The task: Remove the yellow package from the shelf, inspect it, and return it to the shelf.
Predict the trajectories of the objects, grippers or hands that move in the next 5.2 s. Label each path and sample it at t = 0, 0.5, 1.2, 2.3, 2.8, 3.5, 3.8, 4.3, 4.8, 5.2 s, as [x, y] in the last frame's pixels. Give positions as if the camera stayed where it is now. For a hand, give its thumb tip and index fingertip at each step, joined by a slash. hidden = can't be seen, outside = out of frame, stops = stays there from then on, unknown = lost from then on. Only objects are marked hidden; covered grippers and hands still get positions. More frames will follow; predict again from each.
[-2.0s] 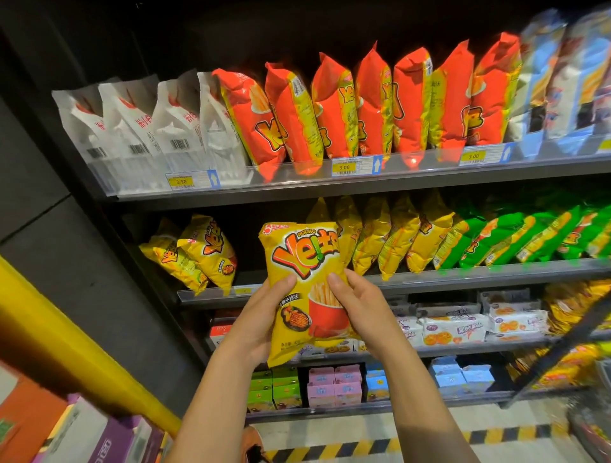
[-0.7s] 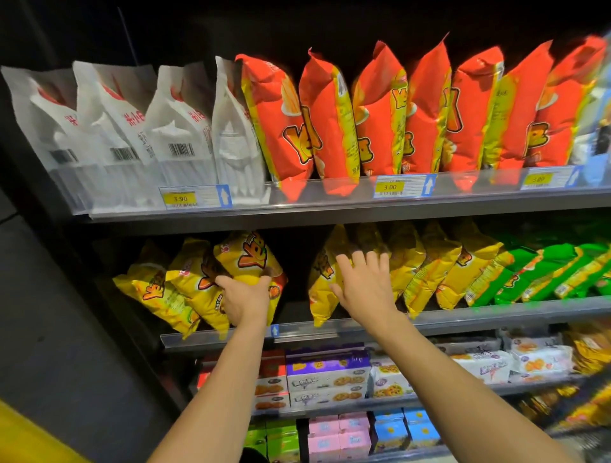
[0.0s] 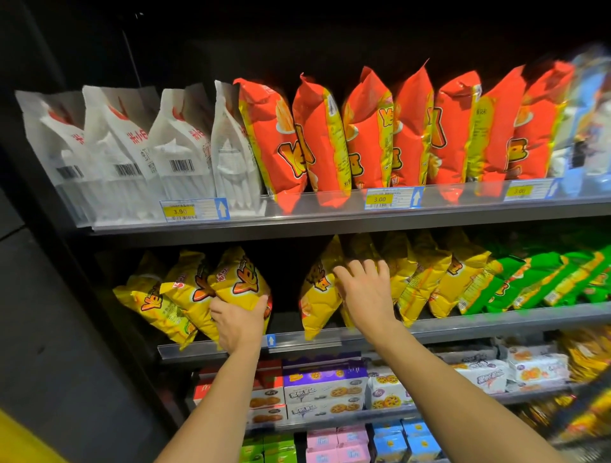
yellow snack bag: [322, 286] [324, 288] [371, 342] [369, 331] [392, 327] [416, 361] [416, 359] [436, 318] [387, 321] [371, 321]
left hand: [267, 295]/[219, 300] [332, 313]/[284, 273] [383, 357]/[354, 323] [356, 318]/[380, 328] [390, 344]/[370, 311] [398, 325]/[394, 337] [400, 322]/[408, 341] [453, 322]/[427, 295] [397, 319]/[379, 304] [378, 333]/[362, 314]
right hand: [348, 287]/[341, 271] [349, 266]/[350, 259] [406, 341]/[397, 318] [504, 312]/[428, 324] [428, 372]/[423, 327] [459, 343]/[429, 351] [458, 328]/[425, 337] [439, 328]/[441, 295] [450, 326]/[437, 300] [397, 338]/[399, 309]

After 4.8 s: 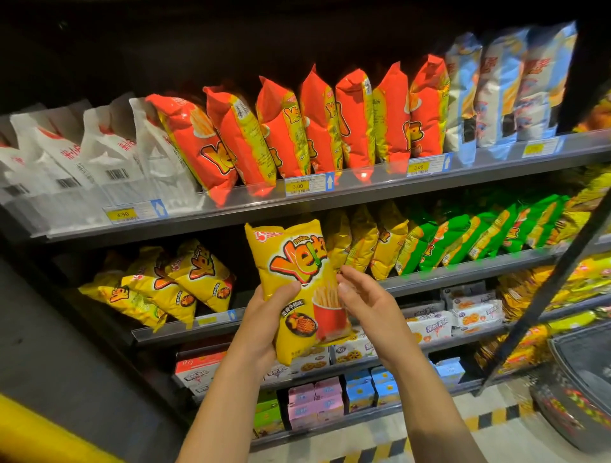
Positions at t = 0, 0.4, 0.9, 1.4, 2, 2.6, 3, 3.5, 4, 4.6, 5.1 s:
yellow snack bag: [300, 287] [293, 288] [245, 274] [239, 258] [235, 265] [233, 270] stops
yellow snack bag: [295, 241] [295, 241] [295, 241] [295, 241] [275, 249] [273, 252] [320, 278] [337, 321] [346, 322] [294, 317] [345, 319]
left hand: [303, 285]/[297, 274] [295, 297]/[288, 284] [258, 285]/[233, 277] [255, 260]/[226, 265] [254, 272]/[212, 274] [297, 278]/[264, 249] [325, 305]/[305, 270] [341, 301]/[336, 288] [311, 264]/[327, 274] [281, 268]/[321, 282] [335, 322]/[320, 273]
right hand: [340, 286]/[339, 266] [310, 300]/[316, 277] [292, 278]/[309, 249] [298, 269]/[308, 247] [306, 254]/[311, 247] [315, 249]/[320, 240] [338, 264]/[349, 248] [357, 288]/[343, 284] [372, 290]/[353, 292] [414, 273]/[360, 280] [349, 326]/[359, 289]

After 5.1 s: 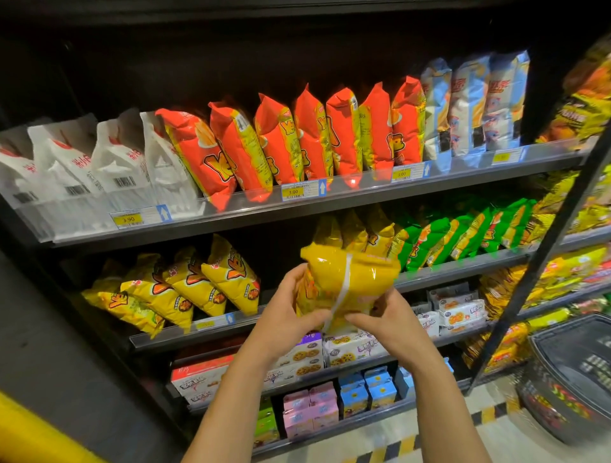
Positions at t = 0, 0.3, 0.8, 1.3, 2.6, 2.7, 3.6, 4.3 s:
yellow snack bag: [346, 284] [345, 291] [344, 300] [347, 297] [310, 278] [302, 275] [262, 257] [257, 262]
yellow snack bag: [327, 233] [327, 233] [327, 233] [327, 233] [327, 233] [327, 233] [316, 253] [318, 254]
left hand: [331, 311]/[316, 268] [329, 317]/[319, 274] [330, 271]/[331, 288] [329, 268]/[309, 267] [312, 282]/[302, 273] [303, 280]/[295, 272] [273, 264]/[252, 268] [278, 270]/[241, 274]
right hand: [344, 315]/[352, 282] [345, 317]/[350, 277] [360, 279]/[350, 287] [360, 282]/[349, 281] [324, 284]/[333, 267] [315, 280]/[325, 264] [320, 255]/[329, 251] [330, 242]/[335, 232]

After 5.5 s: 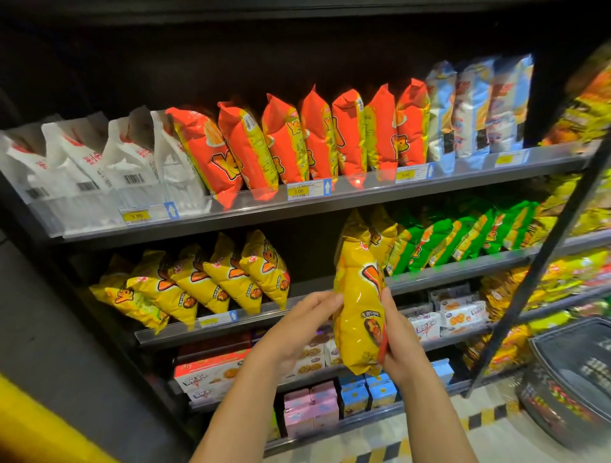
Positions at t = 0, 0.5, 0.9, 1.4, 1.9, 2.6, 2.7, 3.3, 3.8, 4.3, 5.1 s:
yellow snack bag: [360, 304] [340, 313] [324, 303] [347, 296] [352, 306] [360, 297] [364, 293] [336, 278] [330, 271] [296, 253] [291, 252]
yellow snack bag: [353, 230] [353, 230] [353, 230] [353, 230] [353, 230] [353, 230] [353, 230] [353, 230] [353, 230] [353, 230] [347, 243]
left hand: [348, 290]/[345, 294] [345, 280]/[335, 284] [305, 282]/[332, 293] [344, 326]/[327, 287] [344, 285]/[335, 282] [340, 275]/[321, 267] [336, 274]/[323, 259] [349, 275]/[323, 262] [329, 275]/[320, 266] [308, 256]/[287, 255] [303, 256]/[280, 264]
right hand: [380, 289]/[358, 294] [364, 277]/[349, 291] [406, 270]/[369, 279] [356, 328]/[365, 280] [372, 291]/[359, 293] [370, 281]/[365, 281] [369, 280]/[370, 274] [376, 275]/[366, 264] [342, 273]/[341, 266] [342, 248]/[372, 228] [349, 245]/[366, 236]

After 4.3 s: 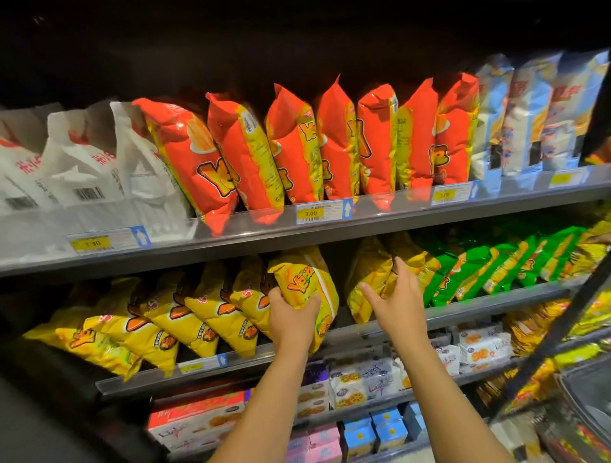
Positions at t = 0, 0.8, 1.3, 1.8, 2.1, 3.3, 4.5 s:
yellow snack bag: [305, 291] [297, 285] [296, 281] [307, 286] [369, 316] stops
yellow snack bag: [368, 277] [367, 275] [364, 274] [399, 283] [435, 317] [554, 369] [460, 318]
left hand: [318, 291]/[291, 288] [310, 287]/[281, 296] [311, 291]/[280, 297] [318, 298]/[279, 306] [401, 331]/[349, 303] [494, 356]/[464, 338] [392, 298]/[408, 300]
right hand: [362, 283]/[397, 257] [367, 275]/[387, 264] [365, 269]/[389, 257] [392, 271]/[413, 264] [415, 295]/[435, 288] [503, 317]/[461, 325] [511, 287]/[456, 301]

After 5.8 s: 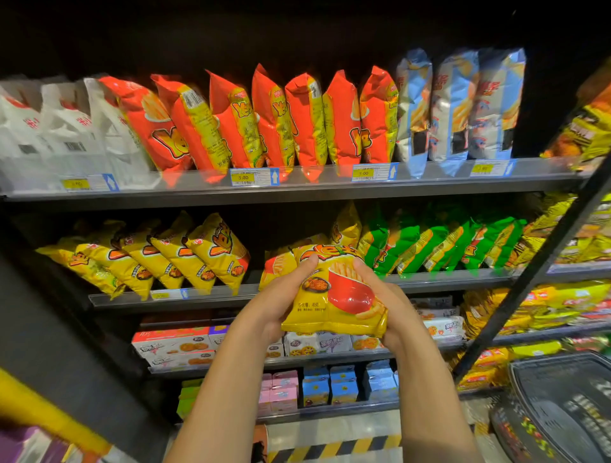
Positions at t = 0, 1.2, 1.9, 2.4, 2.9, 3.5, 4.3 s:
yellow snack bag: [284, 263] [284, 263] [300, 251] [294, 255] [270, 239] [245, 239] [239, 230]
yellow snack bag: [334, 292] [319, 272] [359, 274] [348, 260] [309, 246] [273, 235] [275, 243]
left hand: [324, 259]/[334, 275] [319, 274]/[307, 260] [310, 268]/[286, 246] [310, 272]/[302, 245] [267, 253]/[262, 249] [246, 249]/[235, 251] [271, 243]/[264, 227]
right hand: [352, 263]/[340, 277] [369, 255]/[356, 253] [347, 276]/[376, 262] [334, 266]/[369, 250] [295, 261]/[325, 239] [265, 247]/[285, 239] [274, 263]/[285, 240]

